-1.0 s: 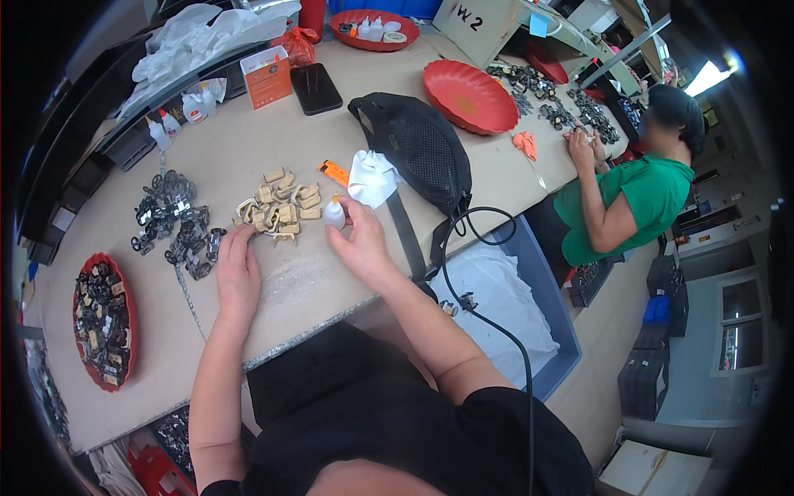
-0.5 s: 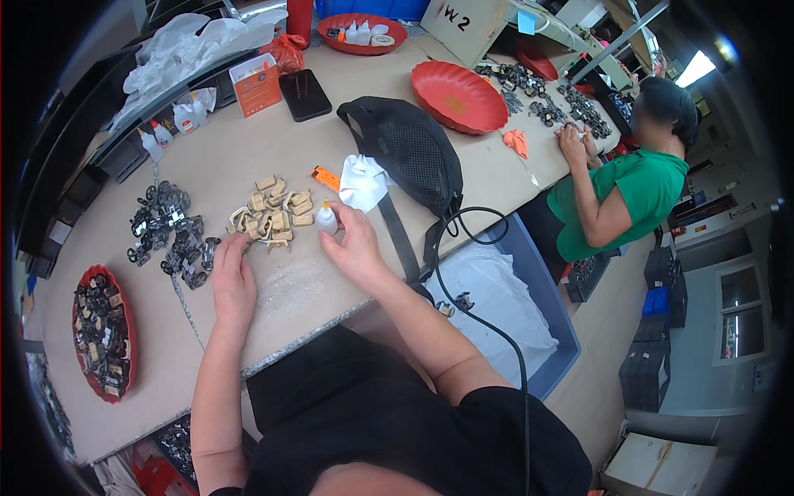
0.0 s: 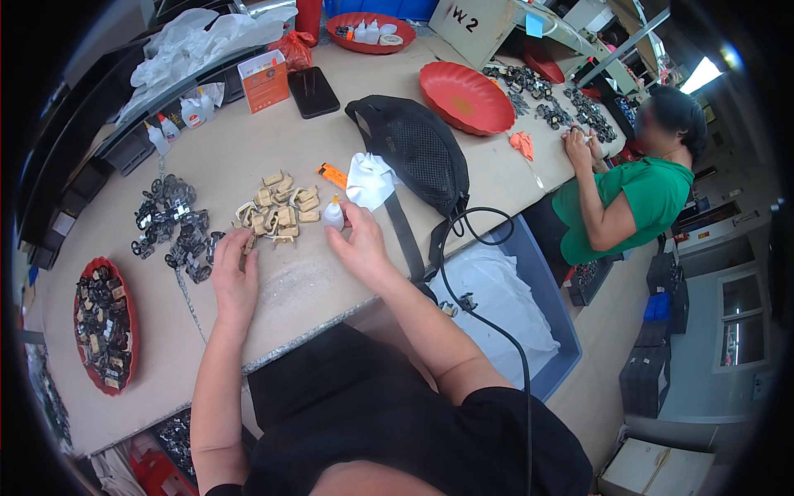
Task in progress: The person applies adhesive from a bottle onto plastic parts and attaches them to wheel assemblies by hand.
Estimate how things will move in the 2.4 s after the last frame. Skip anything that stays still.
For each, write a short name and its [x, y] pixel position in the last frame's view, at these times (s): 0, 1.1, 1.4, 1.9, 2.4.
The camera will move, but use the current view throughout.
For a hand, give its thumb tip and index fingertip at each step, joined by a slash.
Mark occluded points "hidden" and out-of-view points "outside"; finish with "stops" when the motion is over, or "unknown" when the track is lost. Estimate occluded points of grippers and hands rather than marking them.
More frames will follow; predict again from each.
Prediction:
beige plastic part: [248, 244] [250, 244] [249, 245] [254, 258] [249, 276]
left hand: [250, 254]/[249, 237] [246, 254]/[249, 242] [246, 255]/[249, 244] [244, 259]/[246, 249] [242, 280]/[241, 272]

